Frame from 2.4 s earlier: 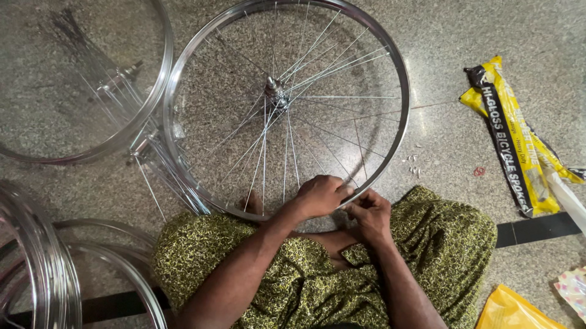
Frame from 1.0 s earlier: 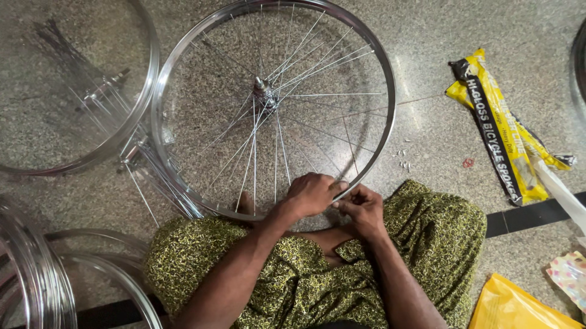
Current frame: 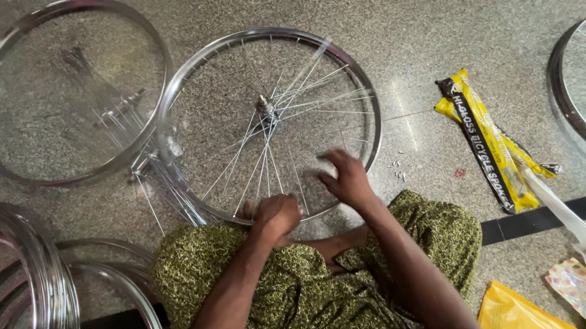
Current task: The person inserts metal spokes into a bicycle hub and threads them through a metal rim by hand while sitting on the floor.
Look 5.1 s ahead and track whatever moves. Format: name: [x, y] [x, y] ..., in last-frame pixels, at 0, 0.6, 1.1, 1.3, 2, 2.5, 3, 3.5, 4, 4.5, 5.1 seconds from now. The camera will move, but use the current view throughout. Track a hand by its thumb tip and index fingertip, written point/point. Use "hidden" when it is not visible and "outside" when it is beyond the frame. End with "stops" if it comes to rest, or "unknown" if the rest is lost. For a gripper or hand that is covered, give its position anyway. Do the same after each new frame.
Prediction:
chrome bicycle wheel with hub and loose spokes: [269, 124] [265, 129] [268, 121] [269, 121] [259, 112] [263, 118] [276, 118] [265, 111] [261, 111] stops
bunch of small silver spoke nipples: [399, 170] [399, 170] [399, 170] [399, 170] [399, 170] [399, 170] [390, 164] [382, 159] [400, 151] [392, 177] [348, 195]
left hand: [294, 215]/[288, 217] [279, 148]/[278, 153] [276, 148]/[273, 146] [275, 148]/[271, 145] [289, 134]/[291, 129] [310, 175]/[301, 170] [332, 196]/[325, 194] [321, 180]/[318, 178] [322, 179]/[318, 175] [327, 174]/[323, 170] [329, 173]/[323, 171]
right hand: [316, 173]/[318, 157] [293, 161]/[289, 156] [273, 105]/[271, 102] [275, 104]/[278, 96] [330, 164]/[327, 161] [406, 158]/[424, 148] [382, 138]/[396, 126] [374, 172]/[373, 165] [397, 146]/[393, 147] [394, 171]/[390, 167] [349, 196]/[347, 199]

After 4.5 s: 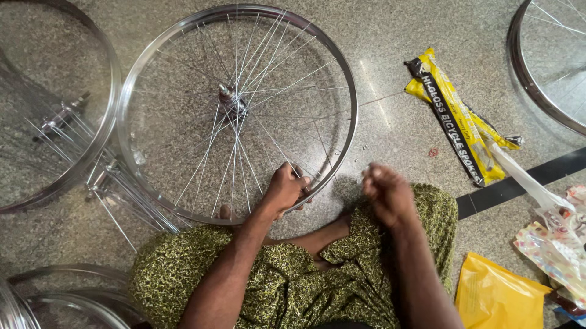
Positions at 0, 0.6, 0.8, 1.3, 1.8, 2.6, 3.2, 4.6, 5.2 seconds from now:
bunch of small silver spoke nipples: [371, 175] [329, 198] [323, 200] hidden hidden hidden hidden hidden hidden
left hand: [307, 178]/[302, 174] [309, 177]/[303, 175] [310, 179]/[304, 177] [310, 180]/[302, 180] [310, 180]/[302, 179] [307, 182]/[303, 180] [307, 182]/[302, 179] [307, 184]/[300, 182] [311, 191]/[306, 195]
right hand: [372, 169]/[367, 165] [331, 198]/[330, 200] [328, 201]/[324, 202] [318, 199]/[320, 201] [316, 201]/[318, 203] [319, 197]/[321, 202] [314, 202]/[317, 206] [319, 202]/[325, 204] [316, 200]/[322, 197]

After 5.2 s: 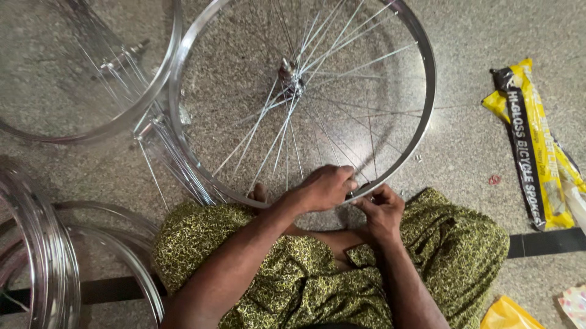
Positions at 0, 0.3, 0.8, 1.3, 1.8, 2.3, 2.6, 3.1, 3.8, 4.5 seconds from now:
chrome bicycle wheel with hub and loose spokes: [301, 90] [299, 90] [296, 90] [295, 92] [292, 94] [296, 100] [296, 100] [291, 100] [303, 97] [301, 97]
left hand: [354, 187]/[347, 190] [353, 188]/[343, 197] [351, 187]/[339, 196] [350, 187]/[341, 193] [348, 185]/[345, 188] [345, 190]/[342, 191] [317, 177]/[316, 161] [338, 190]/[341, 173] [358, 187]/[356, 192] [360, 189]/[357, 195]
right hand: [356, 197]/[363, 196] [352, 198]/[357, 195] [350, 197]/[357, 194] [352, 198]/[357, 194] [406, 189]/[400, 177] [415, 186]/[410, 173] [387, 183]/[380, 182] [376, 187]/[372, 180] [383, 206]/[378, 204] [365, 204]/[369, 209]

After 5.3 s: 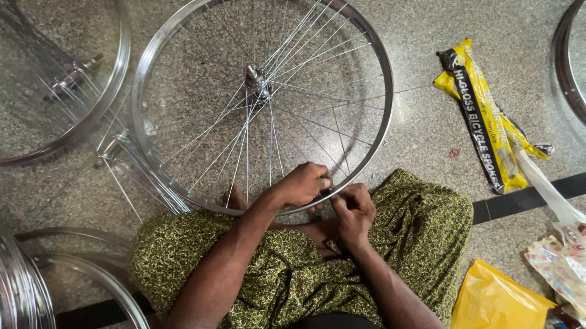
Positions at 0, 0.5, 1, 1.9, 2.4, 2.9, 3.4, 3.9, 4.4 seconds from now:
chrome bicycle wheel with hub and loose spokes: [262, 96] [261, 96] [264, 95] [263, 93] [263, 101] [276, 117] [272, 123] [274, 115] [270, 118]
left hand: [328, 181]/[330, 186] [326, 183]/[328, 185] [329, 183]/[328, 186] [330, 176]/[321, 187] [326, 185]/[326, 182] [330, 201]/[324, 208] [317, 212]/[312, 211] [288, 213]/[290, 198] [297, 113]/[274, 96]
right hand: [338, 195]/[341, 198] [333, 192]/[342, 190] [330, 189]/[340, 187] [331, 189]/[339, 187] [313, 206]/[314, 197] [321, 202]/[319, 200] [388, 162]/[386, 161] [388, 157]/[386, 162] [383, 156]/[382, 165]

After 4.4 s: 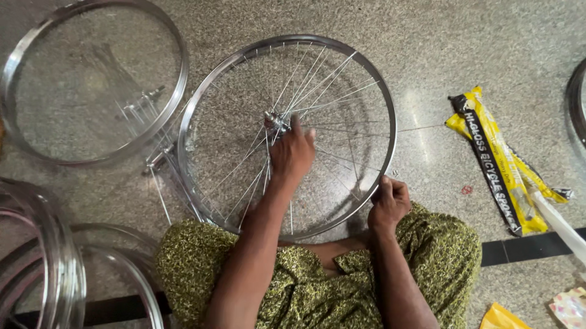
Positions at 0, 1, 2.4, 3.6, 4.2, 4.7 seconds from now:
chrome bicycle wheel with hub and loose spokes: [287, 136] [268, 122] stops
left hand: [310, 134]/[292, 118] [283, 131]/[290, 146] [287, 138]/[295, 151] [289, 145]/[289, 144] stops
right hand: [386, 178]/[384, 186] [410, 163]/[399, 170] [300, 112]/[306, 117] [321, 162]/[326, 157] [323, 159]/[331, 152] [322, 118]/[325, 120]

